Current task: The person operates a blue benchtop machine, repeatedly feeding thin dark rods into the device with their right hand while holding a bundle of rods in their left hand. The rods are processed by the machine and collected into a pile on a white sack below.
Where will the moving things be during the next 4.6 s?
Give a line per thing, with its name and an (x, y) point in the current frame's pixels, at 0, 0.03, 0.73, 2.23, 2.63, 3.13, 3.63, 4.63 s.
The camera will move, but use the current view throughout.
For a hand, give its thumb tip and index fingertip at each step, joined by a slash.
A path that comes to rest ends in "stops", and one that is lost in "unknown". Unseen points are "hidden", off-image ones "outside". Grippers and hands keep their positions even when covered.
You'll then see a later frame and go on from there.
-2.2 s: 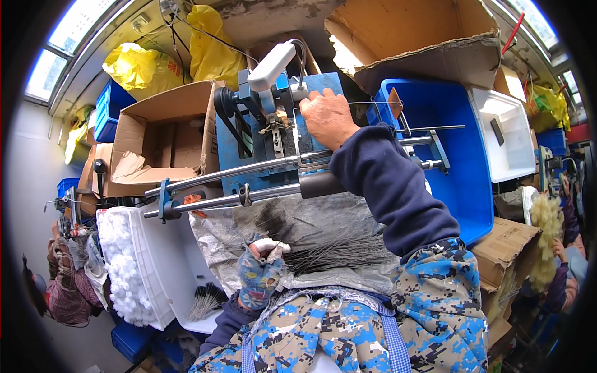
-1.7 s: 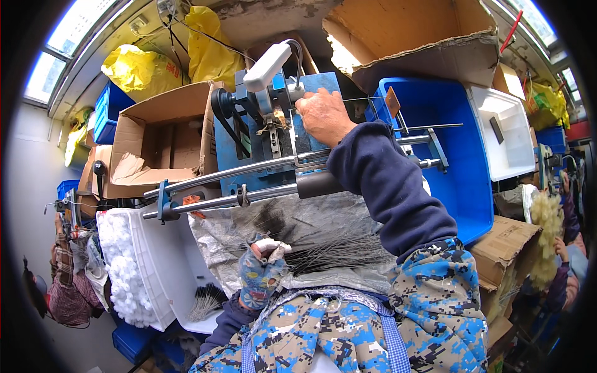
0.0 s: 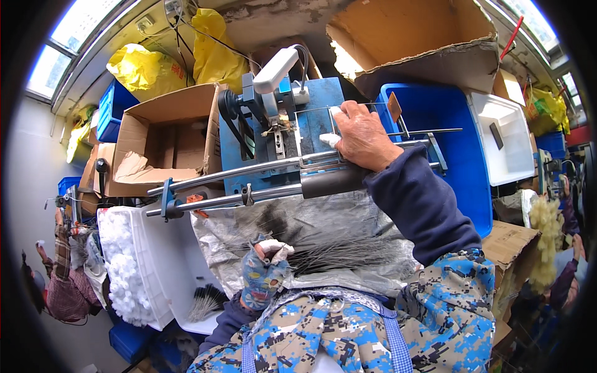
sliding carriage with dark grip: (332, 181) (333, 182) (330, 182) (330, 182) (330, 182) (334, 183) (297, 189) (329, 183)
thin dark rod: hidden hidden hidden (360, 106) (358, 103) (323, 108) (323, 107) (333, 106)
left hand: (281, 251)/(277, 246) (281, 252)/(278, 246) (276, 252)/(271, 246) (271, 253)/(269, 234) (279, 255)/(277, 241) (281, 253)/(283, 242) (282, 258)/(285, 247) (270, 259)/(272, 242)
right hand: (334, 133)/(338, 110) (336, 128)/(339, 107) (350, 239)/(334, 226) (314, 114)/(310, 112) (310, 114)/(308, 114) (330, 143)/(336, 114) (291, 146)/(303, 113) (348, 110)/(350, 97)

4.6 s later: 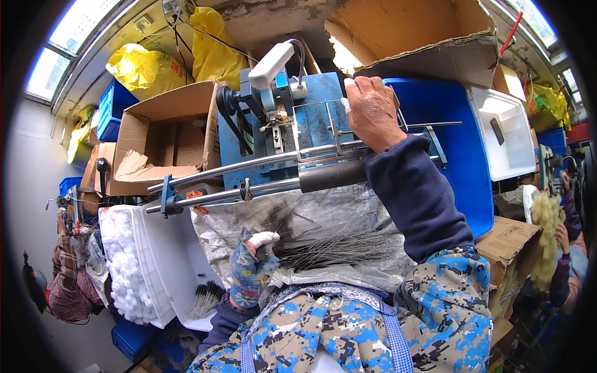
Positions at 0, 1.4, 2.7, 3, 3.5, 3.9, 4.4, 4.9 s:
sliding carriage with dark grip: (333, 175) (333, 175) (299, 182) (287, 184) (331, 178) stops
thin dark rod: hidden (363, 104) (326, 101) (317, 103) (330, 99) hidden hidden hidden
left hand: (270, 255)/(271, 237) (261, 241)/(258, 228) (269, 246)/(269, 236) (268, 250)/(268, 237) (245, 235)/(242, 223) (253, 240)/(253, 228) (249, 244)/(242, 224) (241, 232)/(240, 224)
right hand: (346, 105)/(348, 92) (318, 113)/(316, 108) (294, 139)/(307, 109) (287, 140)/(297, 110) (350, 107)/(347, 105) (303, 240)/(293, 221) (325, 125)/(318, 121) (313, 112)/(311, 108)

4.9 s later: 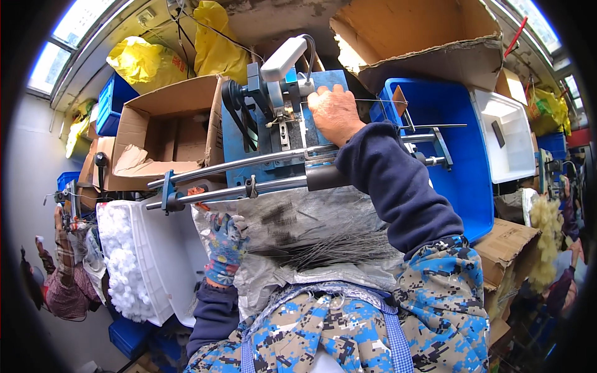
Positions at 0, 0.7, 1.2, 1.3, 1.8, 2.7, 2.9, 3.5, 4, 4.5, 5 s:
sliding carriage with dark grip: (327, 177) (327, 177) (332, 175) (333, 175) (283, 182) (344, 174) (344, 174) (344, 174) (344, 174) (344, 174) (336, 176)
thin dark rod: (365, 100) (363, 97) (328, 101) (328, 101) (316, 101) (342, 109) hidden hidden hidden hidden hidden
thin dark rod: hidden (275, 229) (275, 233) (288, 235) (281, 238) (274, 240) (288, 217) (333, 145) (363, 96) (365, 100) (326, 102)
left hand: (243, 229)/(242, 221) (262, 248)/(259, 230) (266, 248)/(260, 239) (277, 249)/(272, 239) (275, 249)/(270, 240) (268, 250)/(262, 243) (272, 247)/(266, 240) (277, 249)/(277, 237) (275, 248)/(275, 235) (282, 247)/(282, 234) (275, 249)/(273, 236)
right hand: (320, 110)/(317, 105) (316, 108)/(313, 105) (332, 134)/(340, 105) (332, 134)/(341, 106) (283, 139)/(296, 116) (375, 119)/(373, 123) (372, 212)/(363, 204) (419, 107)/(397, 95) (317, 110)/(316, 107) (318, 109)/(316, 106) (330, 122)/(338, 99)

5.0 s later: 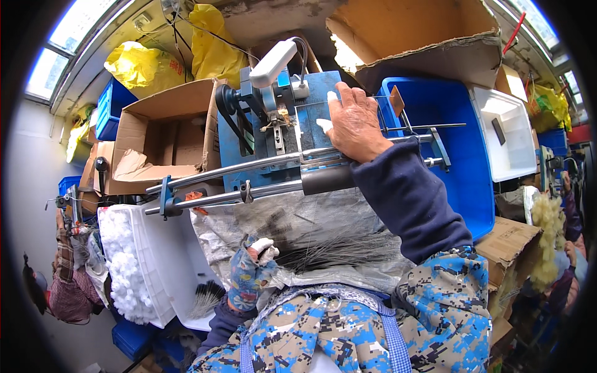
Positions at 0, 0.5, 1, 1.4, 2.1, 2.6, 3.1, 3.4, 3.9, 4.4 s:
sliding carriage with dark grip: (329, 180) (316, 182) (299, 185) (330, 183) (330, 183) (330, 183) (330, 183) (330, 183) (330, 181) (320, 185)
thin dark rod: (321, 104) (342, 100) (326, 101) (330, 101) hidden hidden hidden hidden hidden hidden
thin dark rod: hidden hidden hidden hidden hidden hidden (366, 107) (365, 106) (319, 103) (342, 99)
left hand: (272, 252)/(270, 240) (282, 252)/(280, 240) (262, 254)/(263, 242) (207, 247)/(201, 229) (222, 250)/(226, 234) (256, 246)/(246, 224) (249, 240)/(243, 221) (252, 243)/(250, 225) (264, 255)/(259, 234) (276, 257)/(278, 240)
right hand: (326, 124)/(333, 101) (310, 137)/(322, 106) (299, 140)/(308, 110) (347, 102)/(349, 88) (297, 277)/(282, 256) (322, 132)/(313, 125) (321, 114)/(320, 109) (315, 112)/(313, 107) (324, 122)/(331, 101) (315, 136)/(326, 104)

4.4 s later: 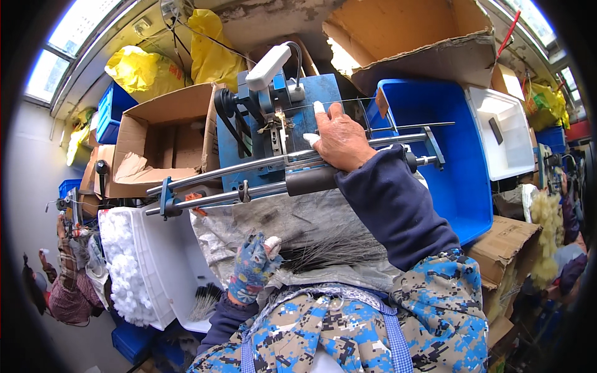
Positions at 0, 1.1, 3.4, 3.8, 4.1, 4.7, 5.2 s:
sliding carriage with dark grip: (314, 181) (324, 178) (324, 178) (324, 178) (323, 178) (271, 189) (321, 178)
thin dark rod: hidden hidden (362, 106) (358, 100) (317, 105) (308, 106) (329, 102)
left hand: (274, 257)/(276, 240) (271, 253)/(271, 239) (259, 240)/(260, 229) (267, 244)/(265, 229) (270, 251)/(263, 233) (271, 255)/(264, 237) (261, 245)/(258, 229)
right hand: (311, 138)/(321, 107) (358, 112)/(354, 109) (317, 114)/(314, 112) (311, 109)/(305, 106) (320, 126)/(327, 105) (274, 143)/(286, 117) (346, 105)/(344, 97)

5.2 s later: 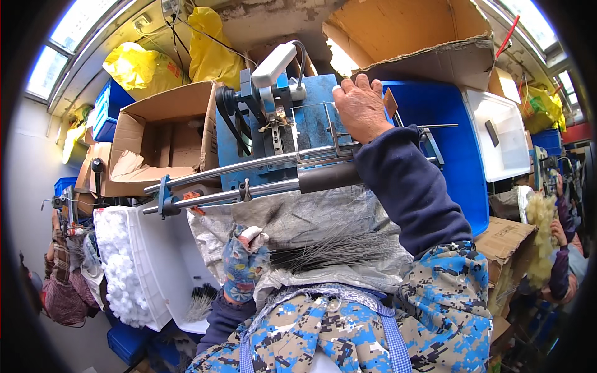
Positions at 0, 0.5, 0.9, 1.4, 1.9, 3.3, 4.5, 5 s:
sliding carriage with dark grip: (330, 177) (330, 177) (330, 177) (330, 177) (330, 177) (294, 184) (327, 178) (327, 178)
thin dark rod: hidden hidden (365, 110) (360, 106) (361, 108) (320, 104) hidden hidden
thin dark rod: hidden hidden hidden hidden hidden hidden (282, 245) (344, 121)
left hand: (259, 245)/(256, 230) (274, 244)/(273, 232) (252, 257)/(246, 242) (244, 250)/(242, 236) (261, 258)/(259, 240) (274, 256)/(275, 246) (275, 255)/(269, 242) (261, 260)/(259, 246)
right hand: (344, 106)/(342, 98) (291, 238)/(281, 221) (319, 112)/(313, 106) (317, 115)/(315, 111) (318, 116)/(316, 113) (287, 144)/(300, 111) (329, 232)/(318, 214) (321, 119)/(318, 114)

